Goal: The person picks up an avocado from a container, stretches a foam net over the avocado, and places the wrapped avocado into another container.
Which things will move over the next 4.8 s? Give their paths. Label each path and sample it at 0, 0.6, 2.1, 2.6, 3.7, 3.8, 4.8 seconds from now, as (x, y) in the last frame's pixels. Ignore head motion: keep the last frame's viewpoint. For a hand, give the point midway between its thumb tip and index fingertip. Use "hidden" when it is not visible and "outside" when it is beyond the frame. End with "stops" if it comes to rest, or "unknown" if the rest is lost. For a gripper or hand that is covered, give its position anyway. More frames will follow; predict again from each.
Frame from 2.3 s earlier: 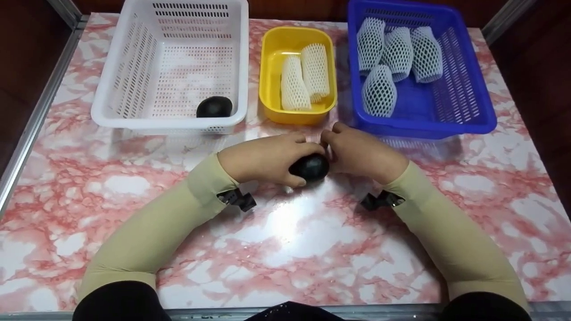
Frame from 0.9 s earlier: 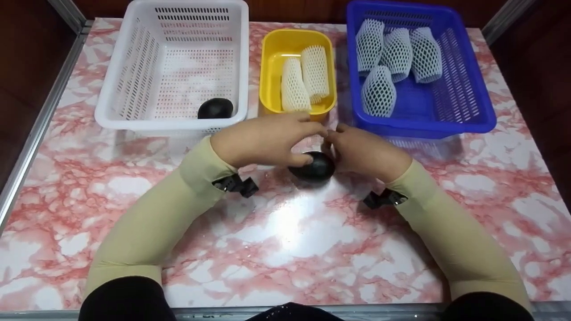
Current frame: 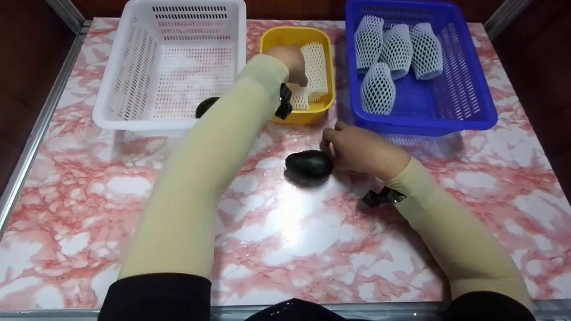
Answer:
white foam net: (300, 98) (297, 97) (271, 149) (264, 165) (256, 173) (259, 173) (273, 170)
left hand: (305, 72) (302, 78) (263, 135) (264, 167) (266, 159) (264, 158) (278, 165)

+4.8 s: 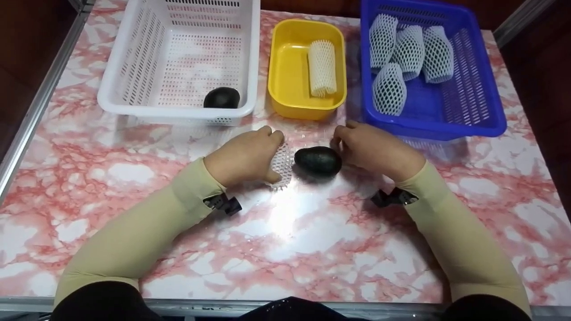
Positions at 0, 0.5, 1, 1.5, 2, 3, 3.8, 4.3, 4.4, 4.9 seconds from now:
dark green avocado: (318, 160) (318, 160) (318, 157) (300, 155) (299, 156) (302, 151) (302, 156) (302, 155) (302, 153) (299, 157)
white foam net: (279, 165) (280, 165) (280, 165) (280, 171) (279, 156) (288, 153) (293, 158) (294, 157) (296, 155) (301, 157)
left hand: (284, 160) (284, 160) (284, 160) (284, 160) (293, 151) (293, 158) (292, 160) (288, 162) (290, 161) (307, 161)
right hand: (342, 149) (324, 155) (323, 158) (306, 152) (304, 155) (309, 149) (315, 154) (317, 154) (318, 152) (317, 148)

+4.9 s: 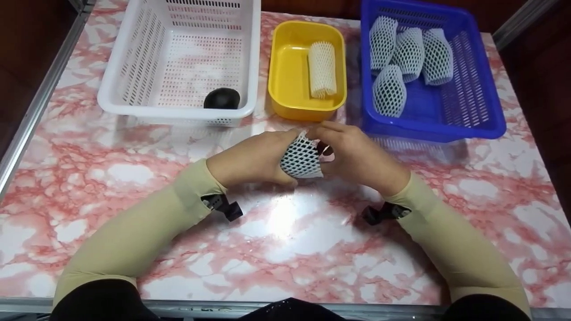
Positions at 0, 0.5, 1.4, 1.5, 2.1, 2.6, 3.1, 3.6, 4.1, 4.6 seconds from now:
dark green avocado: (299, 158) (295, 160) (298, 160) (298, 160) (297, 161) (297, 161) (326, 122) (385, 72) (420, 51) (435, 59)
white foam net: (301, 158) (299, 159) (305, 160) (305, 160) (291, 162) (291, 162) (317, 121) (379, 71) (414, 51) (432, 60)
left hand: (307, 162) (296, 162) (299, 163) (299, 163) (281, 162) (275, 165) stops
right hand: (317, 150) (322, 147) (327, 140) (319, 141) (300, 160) (301, 160) (332, 120) (385, 72) (422, 53) (444, 56)

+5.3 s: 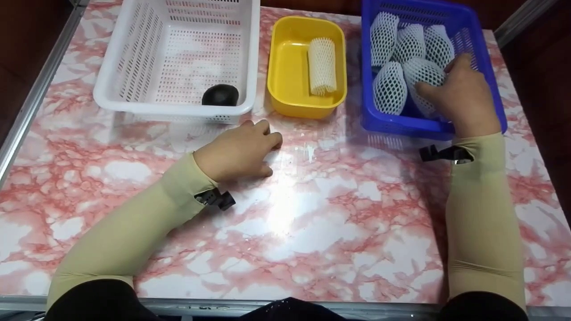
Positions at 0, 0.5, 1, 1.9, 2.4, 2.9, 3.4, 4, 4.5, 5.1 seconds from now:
dark green avocado: (425, 82) (416, 91) stops
white foam net: (424, 84) (415, 92) stops
left hand: (275, 159) (275, 158) (276, 157) (277, 157) (278, 157) (278, 158) (279, 158) (280, 158) (293, 133) (243, 75)
right hand: (438, 76) (428, 91) (428, 87) (430, 84) (398, 80) (332, 135) (324, 165) (324, 167) stops

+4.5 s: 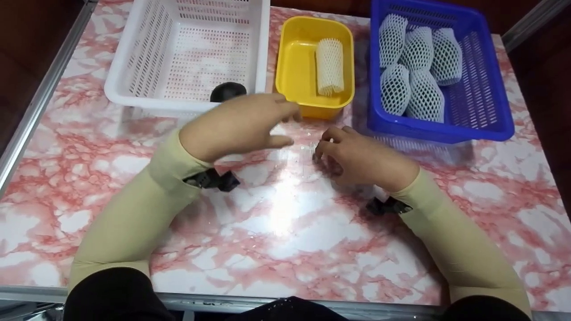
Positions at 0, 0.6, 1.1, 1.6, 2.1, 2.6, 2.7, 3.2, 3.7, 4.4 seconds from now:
dark green avocado: (228, 93) (228, 93) (232, 93) (232, 93) (230, 91) (226, 71) (227, 65) (270, 71) (321, 142) (324, 165)
left hand: (300, 132) (252, 74) (240, 85) (240, 91) (239, 88) (234, 67) (234, 62) (279, 71) (329, 142) (333, 168)
right hand: (331, 168) (332, 169) (331, 168) (329, 167) (331, 164) (343, 159) (344, 158) stops

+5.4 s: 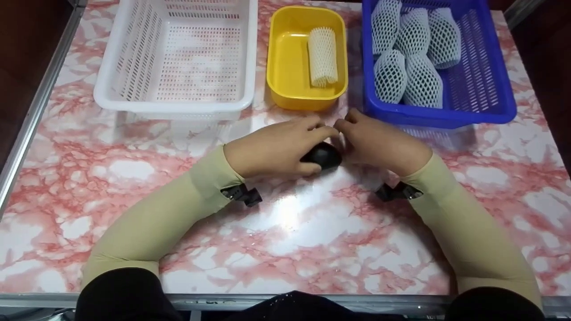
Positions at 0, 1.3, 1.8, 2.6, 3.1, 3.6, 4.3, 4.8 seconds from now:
white foam net: (323, 56) hidden hidden (331, 56) (286, 133) (263, 159) (276, 157) (277, 156)

